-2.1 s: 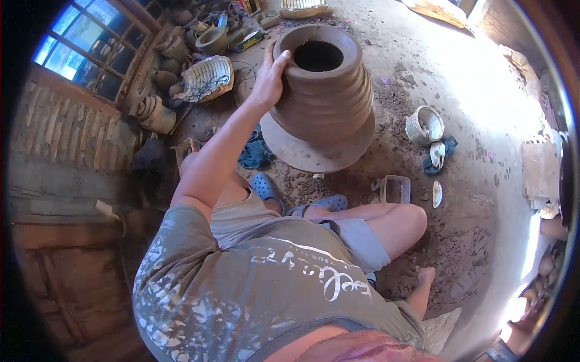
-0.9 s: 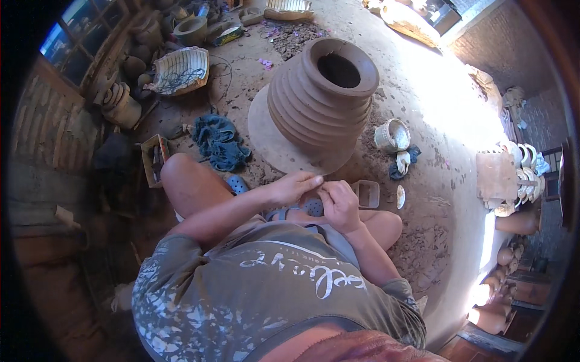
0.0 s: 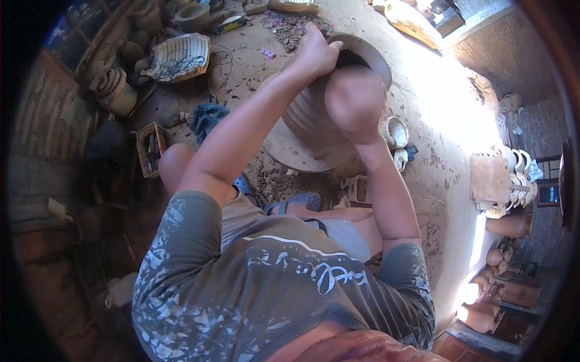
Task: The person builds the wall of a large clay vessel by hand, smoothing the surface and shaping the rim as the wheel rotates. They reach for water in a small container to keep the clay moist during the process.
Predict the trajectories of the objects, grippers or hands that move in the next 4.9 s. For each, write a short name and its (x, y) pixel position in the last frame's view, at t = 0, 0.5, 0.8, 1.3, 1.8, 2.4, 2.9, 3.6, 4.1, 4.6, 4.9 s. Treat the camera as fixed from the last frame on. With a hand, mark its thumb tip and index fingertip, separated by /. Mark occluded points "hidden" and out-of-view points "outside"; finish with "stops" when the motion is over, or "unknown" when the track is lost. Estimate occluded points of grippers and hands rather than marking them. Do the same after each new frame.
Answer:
small lump of clay: (320, 79) (328, 28) (333, 23) (278, 68) (285, 66) (293, 52) (295, 49) (294, 56) (292, 62) (321, 27) (321, 28)
left hand: (338, 42)/(313, 29) (337, 44)/(329, 28) (342, 41)/(345, 29) (293, 66)/(279, 60) (295, 68)/(284, 61) (302, 53)/(295, 45) (303, 51)/(300, 45) (300, 61)/(294, 48) (296, 65)/(291, 53) (339, 40)/(318, 25) (326, 42)/(321, 26)
right hand: (336, 85)/(337, 81) (344, 91)/(346, 88) (353, 97)/(355, 93) (344, 59)/(324, 34) (347, 71)/(310, 45) (355, 70)/(310, 57) (378, 90)/(345, 94) (394, 70)/(384, 67) (368, 129)/(370, 122) (336, 97)/(336, 93) (341, 97)/(340, 92)

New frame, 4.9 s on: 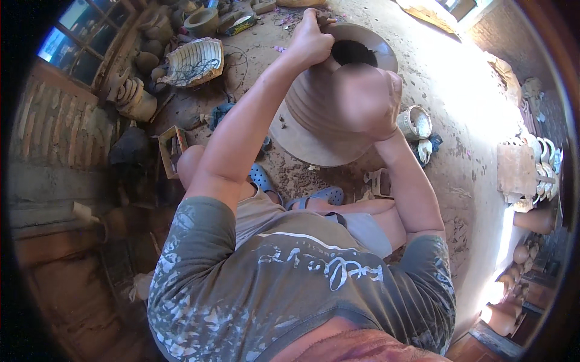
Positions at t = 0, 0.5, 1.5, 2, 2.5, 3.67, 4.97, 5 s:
large ribbed clay vessel: (328, 86) (338, 85) (341, 82) (343, 83) (341, 82) (336, 89) (341, 83) (337, 79)
round pottery wheel: (319, 129) (319, 129) (321, 124) (321, 122) (322, 119) (322, 127) (335, 129) (332, 127)
small lump of clay: (323, 20) (308, 16) hidden hidden hidden hidden hidden hidden
left hand: (330, 34)/(323, 18) (322, 20)/(317, 17) (282, 105)/(281, 98) (292, 131)/(280, 122) (324, 181)/(313, 162) (316, 172)/(306, 156) (313, 182)/(323, 159) (307, 178)/(318, 154)
right hand: (348, 88)/(345, 83) (395, 96)/(401, 94) (392, 90)/(394, 91) (398, 84)/(400, 85) (393, 86)/(399, 88) (379, 191)/(382, 180) (344, 242)/(349, 237) (343, 243)/(348, 238)

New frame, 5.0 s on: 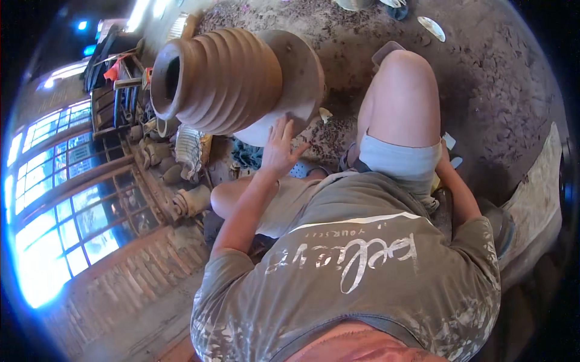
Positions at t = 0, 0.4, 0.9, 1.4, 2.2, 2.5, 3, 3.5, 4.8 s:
large ribbed clay vessel: (216, 81) (214, 84) (237, 80) (244, 64) (216, 76) (218, 75) (216, 80) stops
blue-handled brush: hidden (449, 168) (474, 120) (486, 118) (491, 225) (505, 229) hidden (496, 61) (491, 231)
left hand: (310, 145)/(296, 119) (328, 133)/(312, 102) (317, 132)/(284, 114) (253, 132)/(231, 133) (309, 139)/(286, 119) (288, 128)/(267, 120) (278, 151)/(264, 135) (257, 175)/(246, 164) (300, 155)/(287, 133)
right hand: (424, 148)/(425, 139) (439, 139)/(444, 135) (461, 120)/(466, 115) (474, 115)/(477, 112) (494, 225)/(494, 231) (503, 230)/(503, 236) unknown

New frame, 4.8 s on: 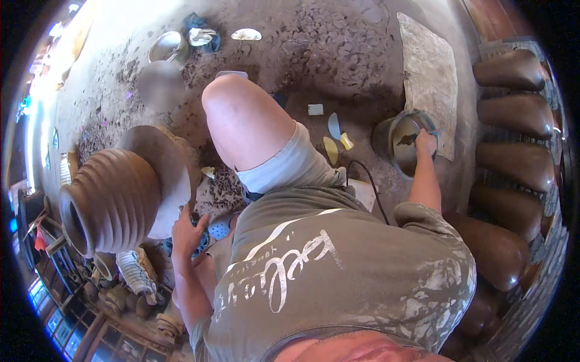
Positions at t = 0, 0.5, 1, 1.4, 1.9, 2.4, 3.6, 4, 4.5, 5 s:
blue-handled brush: (417, 138) (426, 130) (423, 114) outside outside outside (422, 162) (403, 83) (310, 84) (308, 26)
left hand: (207, 217)/(189, 207) (205, 220)/(183, 208) (214, 219)/(192, 201) (184, 238)/(170, 234) (187, 313)/(185, 314) (183, 293)/(183, 295) (173, 260)/(171, 261) (181, 261)/(179, 261) (182, 273)/(179, 274) (176, 270)/(171, 269)
right hand: (422, 127)/(425, 136) (430, 118)/(428, 123) (425, 105)/(425, 102) outside/(379, 2) outside outside/(313, 2) (421, 161)/(420, 164) (392, 85)/(386, 91) (311, 88)/(318, 94) (311, 36)/(312, 43)

